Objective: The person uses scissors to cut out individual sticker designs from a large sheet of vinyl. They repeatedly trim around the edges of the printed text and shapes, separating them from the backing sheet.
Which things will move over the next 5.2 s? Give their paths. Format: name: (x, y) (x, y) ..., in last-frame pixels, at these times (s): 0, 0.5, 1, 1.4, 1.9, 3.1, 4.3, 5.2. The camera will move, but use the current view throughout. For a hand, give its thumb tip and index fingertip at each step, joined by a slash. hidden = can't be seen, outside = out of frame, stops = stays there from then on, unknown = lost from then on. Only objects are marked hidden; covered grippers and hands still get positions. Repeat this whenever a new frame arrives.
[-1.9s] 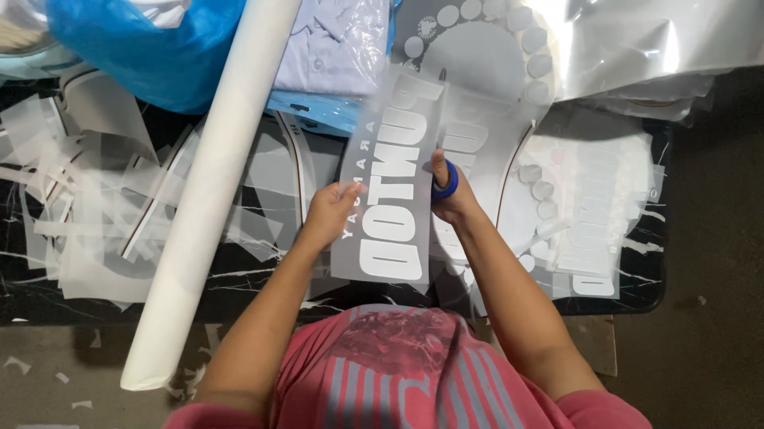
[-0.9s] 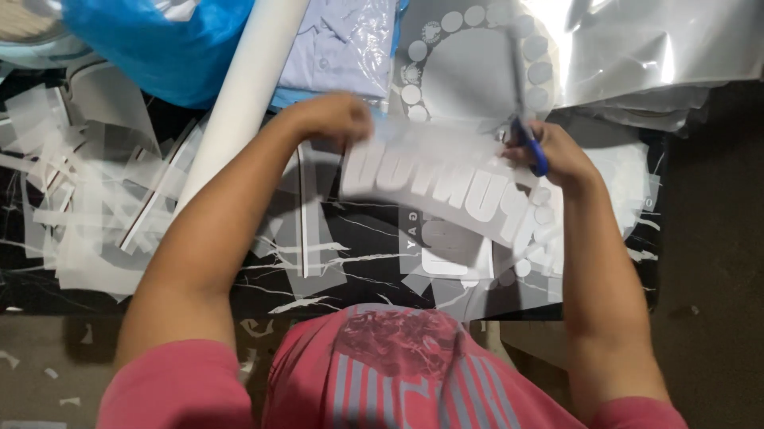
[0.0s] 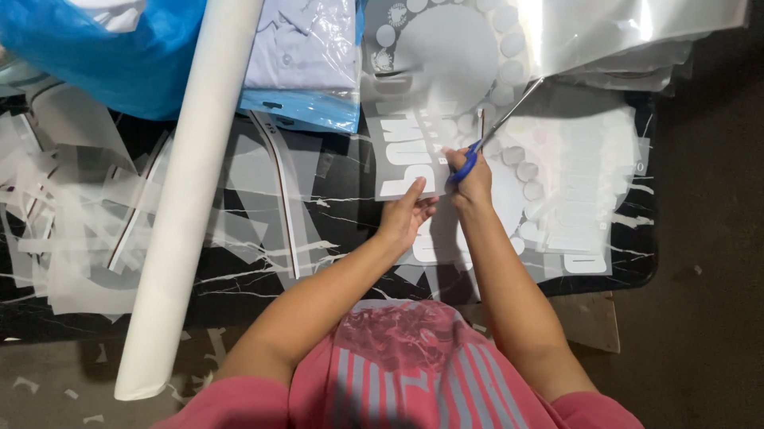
blue-handled scissors: (483, 141) (474, 222) (448, 248) (454, 239) (446, 238) (444, 206) (446, 192) (455, 174)
PUNTOD lettering transfer sheet: (412, 131) (411, 119) (405, 121) (417, 117) (415, 110) (417, 120) (417, 144) (410, 159)
left hand: (423, 184)/(426, 182) (421, 189)/(424, 191) (421, 189)/(423, 188) (432, 192)/(433, 195) (422, 189)/(426, 188) (411, 207)/(416, 208) (395, 227)/(400, 225) (378, 242)/(383, 242)
right hand: (447, 151)/(459, 154) (463, 231)/(453, 242) (460, 263)/(432, 273) (460, 247)/(436, 262) (446, 250)/(439, 269) (442, 215)/(424, 231) (444, 195)/(424, 213) (458, 180)/(436, 200)

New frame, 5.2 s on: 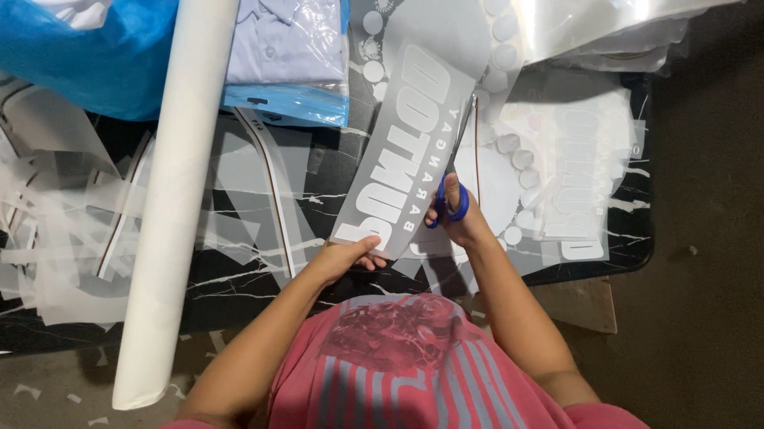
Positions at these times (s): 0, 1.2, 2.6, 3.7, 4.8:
blue-handled scissors: (452, 167) (440, 163) (594, 287) (505, 177) (536, 66)
PUNTOD lettering transfer sheet: (406, 153) (367, 178) (577, 213) (575, 191) (575, 191)
PUNTOD lettering transfer sheet: (444, 197) (444, 197) (444, 197) (462, 188) (428, 156)
left hand: (376, 239)/(382, 238) (329, 248)/(333, 250) (585, 128)/(624, 112) (399, 164)/(376, 132) (379, 160)/(384, 136)
right hand: (456, 173)/(434, 194) (439, 172)/(432, 189) (561, 269)/(568, 278) (483, 180)/(492, 174) (512, 73)/(506, 65)

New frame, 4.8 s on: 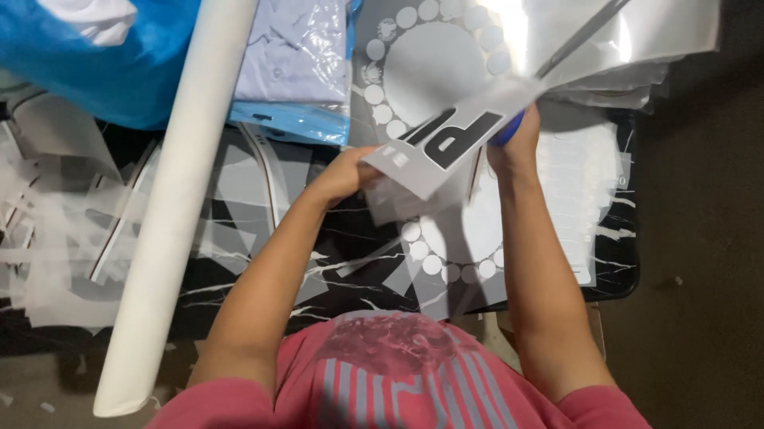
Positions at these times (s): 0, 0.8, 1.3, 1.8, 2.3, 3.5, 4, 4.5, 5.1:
blue-handled scissors: (531, 86) (483, 149) (469, 168) (441, 272) (432, 253) (428, 230) (424, 225) (429, 213) (428, 205)
PUNTOD lettering transfer sheet: (444, 149) (401, 126) (406, 128) (408, 119) (402, 126) (399, 113) (397, 114) (400, 124) (387, 156)
left hand: (385, 166)/(390, 145) (350, 137)/(368, 143) (397, 184)/(403, 178) (399, 188)/(404, 181) (396, 193)/(398, 186) (400, 192)/(405, 183) (398, 196)/(402, 189) (398, 203)/(406, 200) (391, 219)/(400, 217)
right hand: (510, 91)/(504, 84) (454, 169)/(464, 165) (442, 182)/(450, 177) (455, 293)/(431, 296) (443, 268)/(420, 280) (434, 245)/(412, 257) (427, 238)/(412, 250) (422, 224)/(408, 237) (424, 212)/(403, 227)

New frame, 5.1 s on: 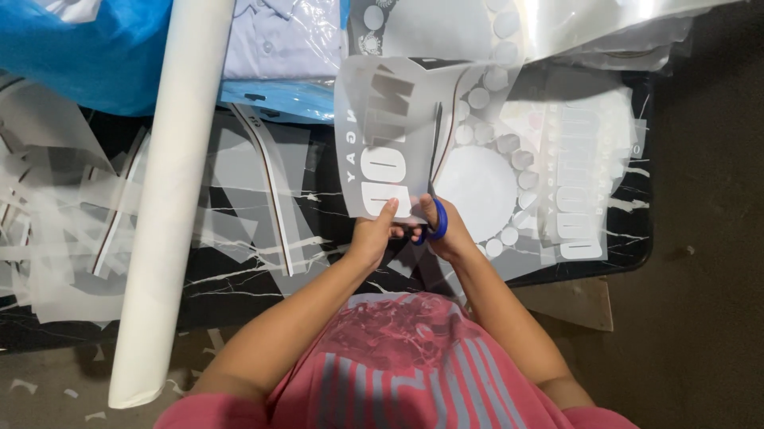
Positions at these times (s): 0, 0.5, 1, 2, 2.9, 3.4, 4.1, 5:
blue-handled scissors: (432, 185) (432, 174) (441, 160) (473, 118) (518, 112) (523, 128) (607, 219) (679, 220)
PUNTOD lettering transfer sheet: (388, 133) (394, 132) (388, 169) (373, 165) (387, 165) (389, 162) (494, 186) (559, 166)
left hand: (393, 201)/(403, 198) (389, 214)/(397, 211) (387, 223)/(398, 222) (333, 230)/(338, 221) (307, 176)/(311, 184) (304, 166)/(313, 163) (413, 158)/(415, 160) (462, 140)/(463, 142)
right hand: (428, 193)/(407, 208) (429, 182)/(408, 195) (440, 162)/(416, 180) (467, 123)/(454, 138) (484, 146)/(493, 137) (488, 155)/(497, 151) (559, 227)/(570, 223) (634, 215)/(648, 215)

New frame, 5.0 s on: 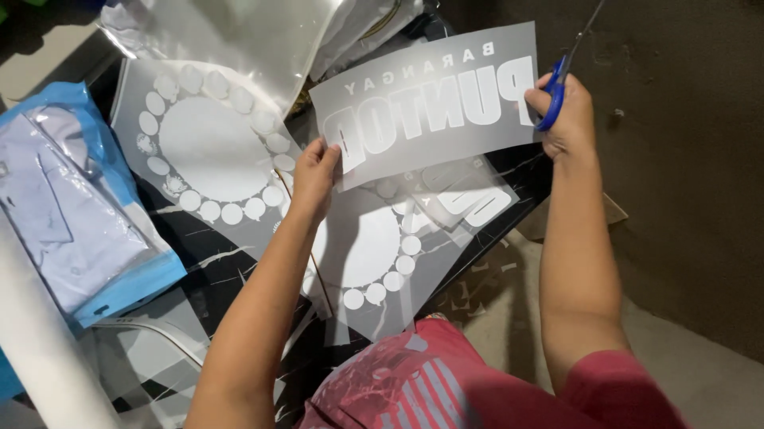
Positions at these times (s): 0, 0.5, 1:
blue-handled scissors: (565, 69) (415, 42) (405, 56)
PUNTOD lettering transfer sheet: (430, 105) (449, 144) (477, 124)
left hand: (339, 148)/(342, 149) (479, 239)/(475, 236) (450, 197)/(448, 164)
right hand: (525, 94)/(537, 85) (444, 51)/(435, 39) (415, 58)/(407, 32)

